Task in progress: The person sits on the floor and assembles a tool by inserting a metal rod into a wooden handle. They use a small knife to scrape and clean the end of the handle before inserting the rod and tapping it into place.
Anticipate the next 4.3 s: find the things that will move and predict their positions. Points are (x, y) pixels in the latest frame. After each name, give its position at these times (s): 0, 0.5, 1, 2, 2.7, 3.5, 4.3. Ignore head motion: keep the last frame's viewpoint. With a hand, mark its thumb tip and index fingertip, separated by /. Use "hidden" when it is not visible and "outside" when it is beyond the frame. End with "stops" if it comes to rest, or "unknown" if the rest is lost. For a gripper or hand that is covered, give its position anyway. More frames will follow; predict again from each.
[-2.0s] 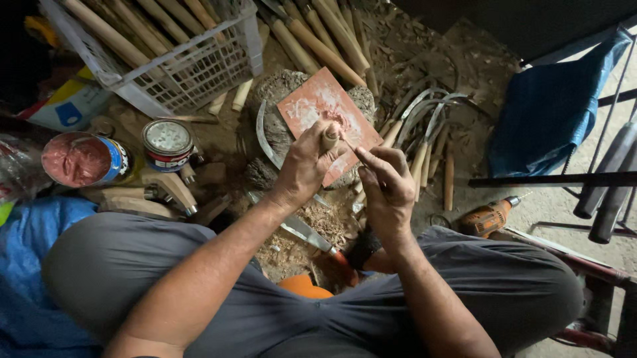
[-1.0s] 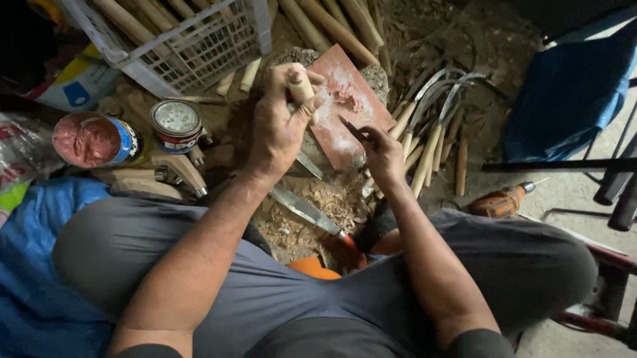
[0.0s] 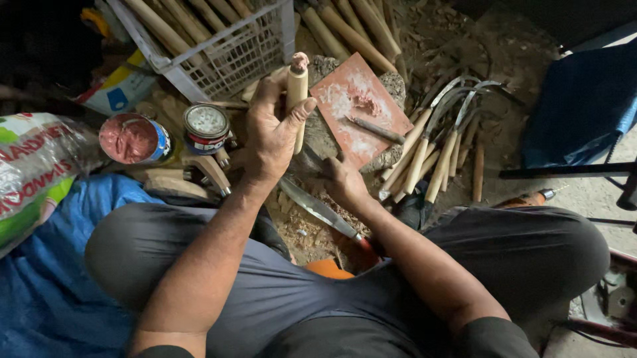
wooden handle with metal ferrule: (297, 102) (336, 108) (373, 156) (379, 164) (388, 170) (377, 161) (360, 168)
curved metal sickle blade with pointed tang: (312, 156) (494, 109) (603, 169) (564, 151) (583, 164) (529, 144) (567, 148)
left hand: (316, 102)/(300, 72) (344, 118)/(342, 100) (392, 169)/(385, 152) (396, 180)/(396, 154) (403, 187)/(405, 163) (396, 175)/(395, 152) (376, 157)/(374, 143)
right hand: (330, 179)/(326, 155) (485, 103)/(471, 113) (553, 167)/(538, 155) (545, 156)/(534, 151) (518, 165)/(506, 158) (521, 159)/(514, 152) (561, 151)/(558, 146)

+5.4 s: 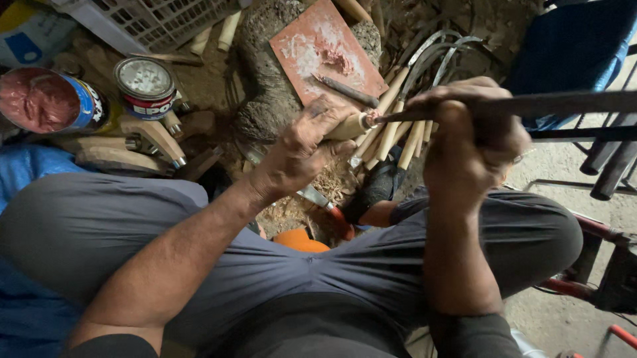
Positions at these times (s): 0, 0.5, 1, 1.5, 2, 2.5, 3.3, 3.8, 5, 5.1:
wooden handle with metal ferrule: (343, 128) (334, 140) (340, 134) (341, 125) (325, 137) (330, 140) (327, 121) (329, 153) (326, 148) (334, 151)
curved metal sickle blade with pointed tang: (532, 104) (554, 102) (549, 100) (529, 99) (592, 105) (529, 97) (565, 112) (534, 92) (549, 101) (547, 101)
left hand: (355, 148)/(357, 113) (342, 130)/(355, 116) (346, 137)/(358, 115) (342, 138)/(348, 111) (333, 115)/(351, 110) (339, 135)/(354, 123) (326, 112)/(342, 110) (333, 123)/(353, 128) (339, 128)/(350, 132) (346, 131)/(357, 137)
right hand: (460, 105)/(456, 100) (523, 108)/(514, 104) (514, 103)/(504, 98) (467, 99)/(463, 99) (564, 105)/(555, 102) (502, 101)/(489, 96) (554, 119)/(547, 97) (505, 99)/(494, 95) (527, 104)/(521, 102) (516, 106)/(508, 103)

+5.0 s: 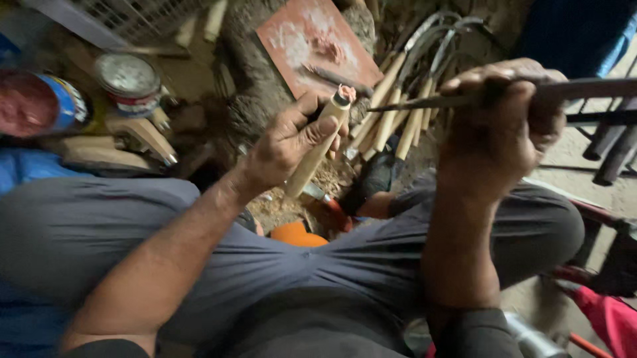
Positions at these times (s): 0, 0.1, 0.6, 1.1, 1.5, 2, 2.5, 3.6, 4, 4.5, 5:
wooden handle with metal ferrule: (317, 145) (325, 147) (352, 131) (362, 125) (371, 118) (370, 113) (368, 116) (364, 128) (360, 137) (355, 135) (370, 121)
curved metal sickle blade with pointed tang: (555, 91) (553, 90) (559, 90) (554, 86) (542, 87) (570, 105) (564, 99) (584, 96) (564, 90) (561, 84) (550, 96)
left hand: (328, 123)/(341, 127) (337, 126)/(349, 132) (359, 130)/(378, 119) (369, 129)/(385, 115) (378, 132)/(388, 113) (374, 129)/(386, 105) (373, 129)/(385, 103) (364, 97)/(390, 103) (363, 103)/(388, 114) (360, 103)/(386, 112) (372, 120)/(382, 113)
right hand: (531, 93)/(525, 92) (519, 96)/(510, 93) (528, 99)/(512, 92) (532, 90)/(514, 85) (496, 95)/(495, 89) (544, 109)/(528, 104) (534, 104)/(521, 100) (564, 106)/(550, 98) (541, 95)/(522, 91) (541, 91)/(521, 86) (500, 94)/(496, 92)

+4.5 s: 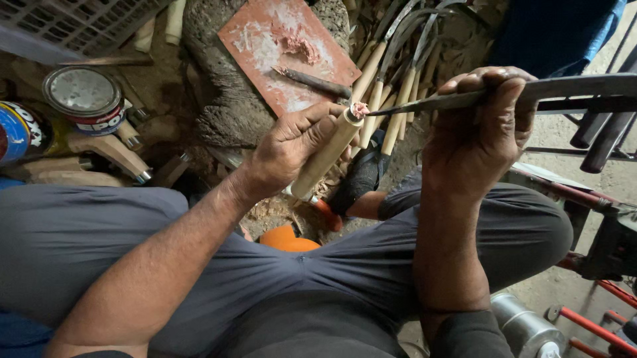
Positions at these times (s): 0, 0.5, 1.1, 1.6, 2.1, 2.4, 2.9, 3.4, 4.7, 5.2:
wooden handle with metal ferrule: (326, 153) (342, 136) (340, 126) (334, 126) (330, 126) (325, 127) (300, 125) (289, 122) (309, 125) (312, 128)
curved metal sickle blade with pointed tang: (542, 88) (528, 114) (567, 123) (539, 113) (531, 96) (526, 94) (580, 160) (551, 136) (553, 143) (529, 140)
left hand: (328, 121)/(358, 124) (342, 137)/(354, 126) (344, 126)/(357, 111) (339, 132)/(351, 112) (336, 135)/(347, 108) (335, 136)/(344, 110) (338, 129)/(345, 107) (329, 142)/(334, 110) stops
right hand: (522, 97)/(501, 91) (475, 110)/(471, 109) (542, 121)/(533, 113) (510, 114)/(501, 108) (508, 100)/(485, 98) (500, 97)/(479, 95) (532, 141)/(532, 123) (516, 138)/(498, 125) (512, 142)/(504, 129) (479, 135)/(475, 125)

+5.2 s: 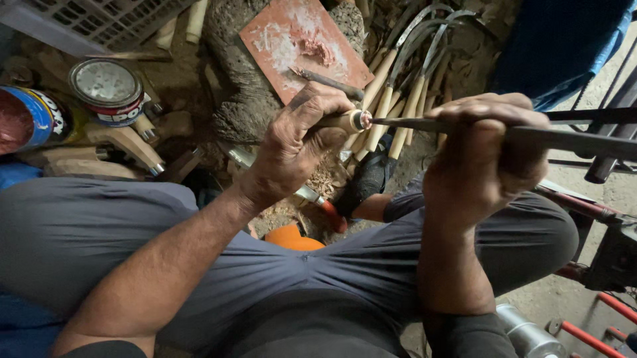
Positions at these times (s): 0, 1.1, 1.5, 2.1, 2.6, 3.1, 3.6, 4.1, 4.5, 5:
wooden handle with metal ferrule: (333, 122) (340, 123) (342, 125) (343, 128) (342, 139) (340, 165) (346, 161) (348, 158) (352, 153) (353, 150)
curved metal sickle blade with pointed tang: (542, 138) (591, 162) (565, 148) (569, 142) (609, 132) (588, 109) (613, 124) (582, 121) (607, 138) (585, 129)
left hand: (350, 138)/(356, 110) (349, 135)/(361, 111) (351, 139)/(361, 117) (352, 140)/(359, 114) (354, 140)/(366, 116) (358, 150)/(372, 141) (359, 160)/(377, 135) (357, 162)/(375, 134) (362, 167)/(373, 138) (366, 170)/(374, 138)
right hand: (495, 133)/(491, 123) (534, 146)/(521, 131) (530, 145)/(523, 132) (532, 137)/(523, 124) (576, 127)/(544, 122) (560, 111)/(521, 114) (576, 121)/(536, 114) (554, 127)/(518, 122) (572, 128)/(535, 122) (559, 130)/(518, 127)

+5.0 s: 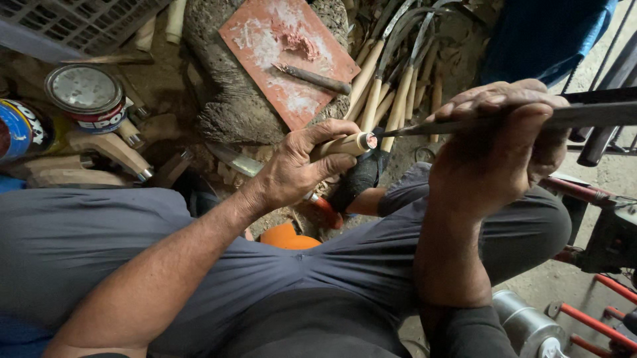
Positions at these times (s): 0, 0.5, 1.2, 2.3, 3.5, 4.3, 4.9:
curved metal sickle blade with pointed tang: (570, 116) (592, 130) (518, 106) (587, 135) (572, 160) (552, 136) (583, 126)
right hand: (544, 118)/(503, 117) (552, 132)/(514, 124) (475, 113)/(456, 114) (558, 135)/(514, 126) (546, 161)/(499, 141) (521, 140)/(485, 129) (552, 125)/(512, 127)

